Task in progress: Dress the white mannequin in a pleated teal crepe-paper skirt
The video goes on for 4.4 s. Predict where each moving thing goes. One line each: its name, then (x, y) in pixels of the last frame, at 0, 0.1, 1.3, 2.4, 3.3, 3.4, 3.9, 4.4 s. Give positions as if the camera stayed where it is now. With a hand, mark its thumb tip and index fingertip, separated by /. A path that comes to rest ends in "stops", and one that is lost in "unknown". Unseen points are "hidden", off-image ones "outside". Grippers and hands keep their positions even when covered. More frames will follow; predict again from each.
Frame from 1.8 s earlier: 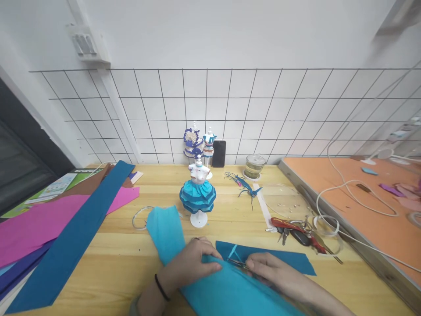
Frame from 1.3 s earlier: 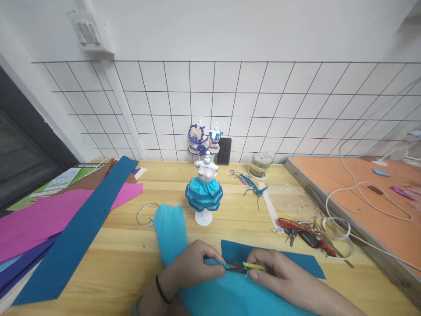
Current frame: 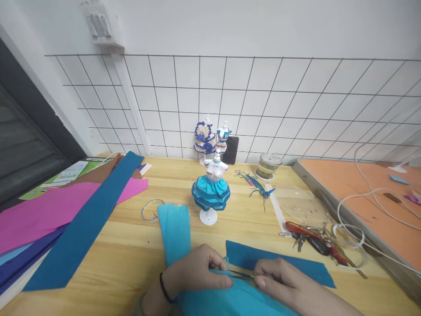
light teal crepe-paper sheet: (214, 300) (213, 301) (212, 301) (212, 301) (223, 293) (224, 294) (228, 289) (220, 288)
yellow and black utility knife: (253, 278) (252, 278) (251, 276) (251, 276) (268, 230) (271, 235) stops
thin teal paper sliver: (227, 261) (228, 259) (227, 260) (228, 261) (247, 234) stops
left hand: (233, 287)/(220, 292) (234, 288)/(219, 290) (235, 294)/(220, 289) (235, 294)/(217, 288) (233, 285)/(223, 286) (233, 286)/(224, 287) (206, 245)/(202, 257) (166, 226)/(171, 233)
right hand: (252, 274)/(265, 294) (251, 275)/(264, 295) (248, 278)/(254, 291) (247, 276)/(257, 294) (274, 237)/(266, 226) (281, 259)/(267, 240) unknown

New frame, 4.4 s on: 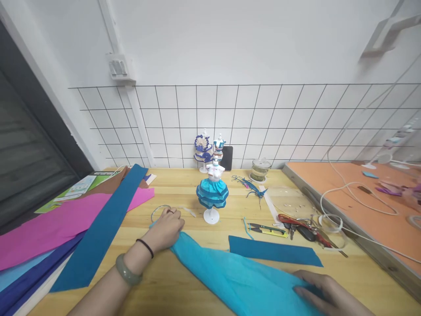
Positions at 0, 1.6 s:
light teal crepe-paper sheet: (227, 274) (215, 264)
left hand: (176, 226)/(180, 233) (138, 277)/(143, 271)

